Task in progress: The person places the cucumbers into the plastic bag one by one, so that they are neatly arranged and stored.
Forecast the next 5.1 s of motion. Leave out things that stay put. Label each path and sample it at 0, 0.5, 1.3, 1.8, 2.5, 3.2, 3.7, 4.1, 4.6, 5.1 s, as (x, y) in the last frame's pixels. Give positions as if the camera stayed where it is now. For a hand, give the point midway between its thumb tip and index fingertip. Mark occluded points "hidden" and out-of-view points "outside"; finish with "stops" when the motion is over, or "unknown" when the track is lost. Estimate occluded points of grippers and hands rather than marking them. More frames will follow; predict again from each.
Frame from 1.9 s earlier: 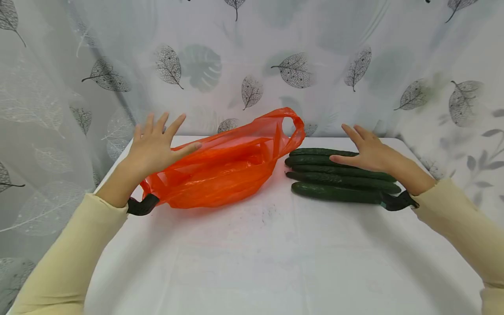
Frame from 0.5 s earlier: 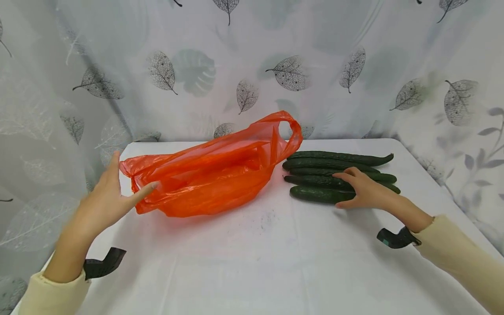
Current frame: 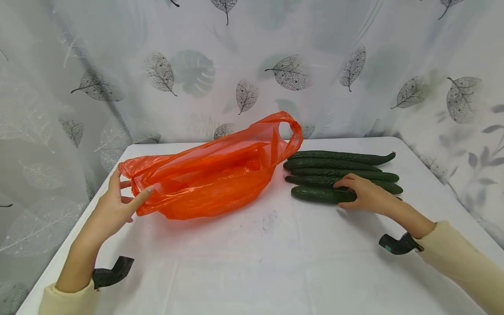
dark green cucumber: (343, 197) (343, 197) (343, 200) (343, 198) (344, 193) (340, 179) (331, 169) (322, 165) (308, 160) (291, 155)
left hand: (141, 175) (147, 182) (152, 186) (153, 187) (152, 186) (153, 186) (155, 186) (156, 186) stops
right hand: (338, 198) (337, 199) (338, 201) (339, 200) (340, 196) (336, 181) (327, 172) (317, 168) (302, 162) (286, 159)

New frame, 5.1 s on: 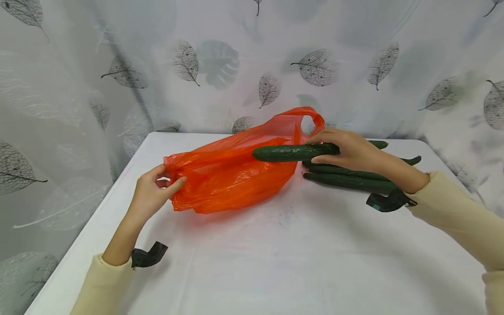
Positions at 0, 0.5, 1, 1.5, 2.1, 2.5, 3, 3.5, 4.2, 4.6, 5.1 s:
dark green cucumber: (318, 152) (297, 151) (280, 152) (267, 152) (251, 157) (248, 162) (248, 172) (247, 178) (246, 184) stops
right hand: (312, 155) (293, 154) (276, 155) (264, 156) (249, 161) (245, 166) (246, 173) (247, 180) (248, 184) stops

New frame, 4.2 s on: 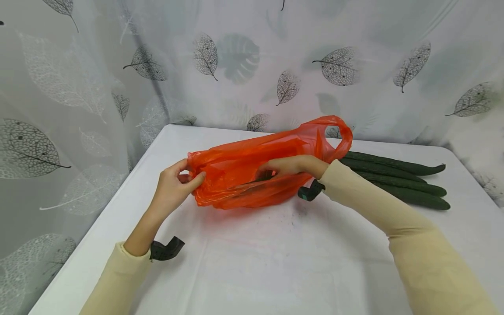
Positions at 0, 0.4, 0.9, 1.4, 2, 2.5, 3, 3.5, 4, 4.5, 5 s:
right hand: (263, 183) (263, 184) (265, 184) (267, 180) (274, 176) (285, 170) (298, 165) (313, 163) (329, 165) (339, 172) (349, 180)

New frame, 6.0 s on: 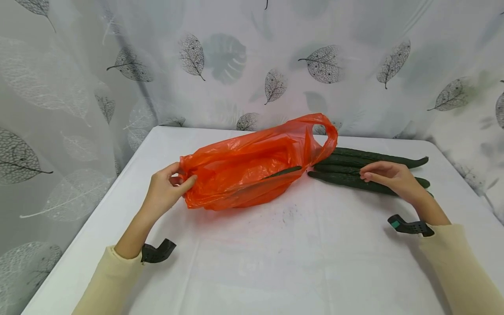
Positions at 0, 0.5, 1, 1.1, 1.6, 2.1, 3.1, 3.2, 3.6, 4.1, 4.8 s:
dark green cucumber with tapered tip: (369, 184) (369, 184) (369, 183) (370, 186) (371, 189) (371, 188) (378, 182) (379, 182) (382, 183) (375, 180) (359, 170)
right hand: (367, 175) (369, 177) (361, 181) (360, 183) (362, 192) (364, 191) (368, 185) (370, 184) (373, 187) (369, 187) (354, 176)

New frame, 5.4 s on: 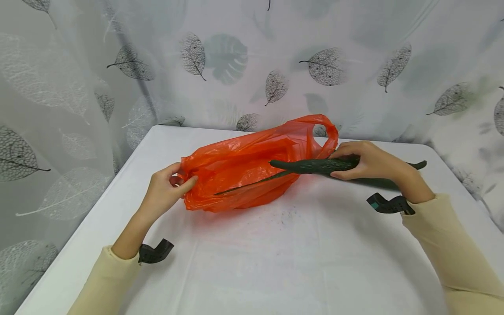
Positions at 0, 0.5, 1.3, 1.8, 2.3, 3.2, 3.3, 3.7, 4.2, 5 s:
dark green cucumber with tapered tip: (340, 165) (322, 160) (288, 160) (272, 163) (261, 165) (252, 165) (252, 165) (251, 167) (252, 171) (252, 178)
right hand: (335, 171) (317, 167) (285, 165) (271, 168) (260, 170) (251, 170) (251, 171) (250, 171) (248, 178) (252, 178)

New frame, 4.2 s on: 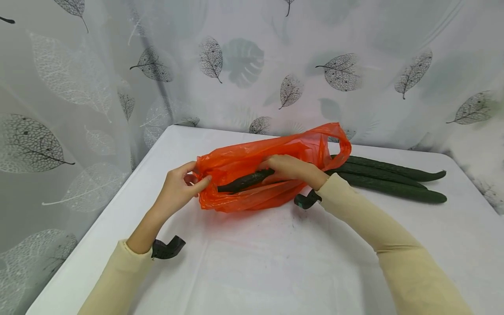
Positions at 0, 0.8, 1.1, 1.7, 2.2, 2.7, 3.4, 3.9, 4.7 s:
right hand: (261, 180) (265, 180) (268, 180) (280, 175) (287, 173) (301, 173) (330, 172) (347, 175) (363, 175)

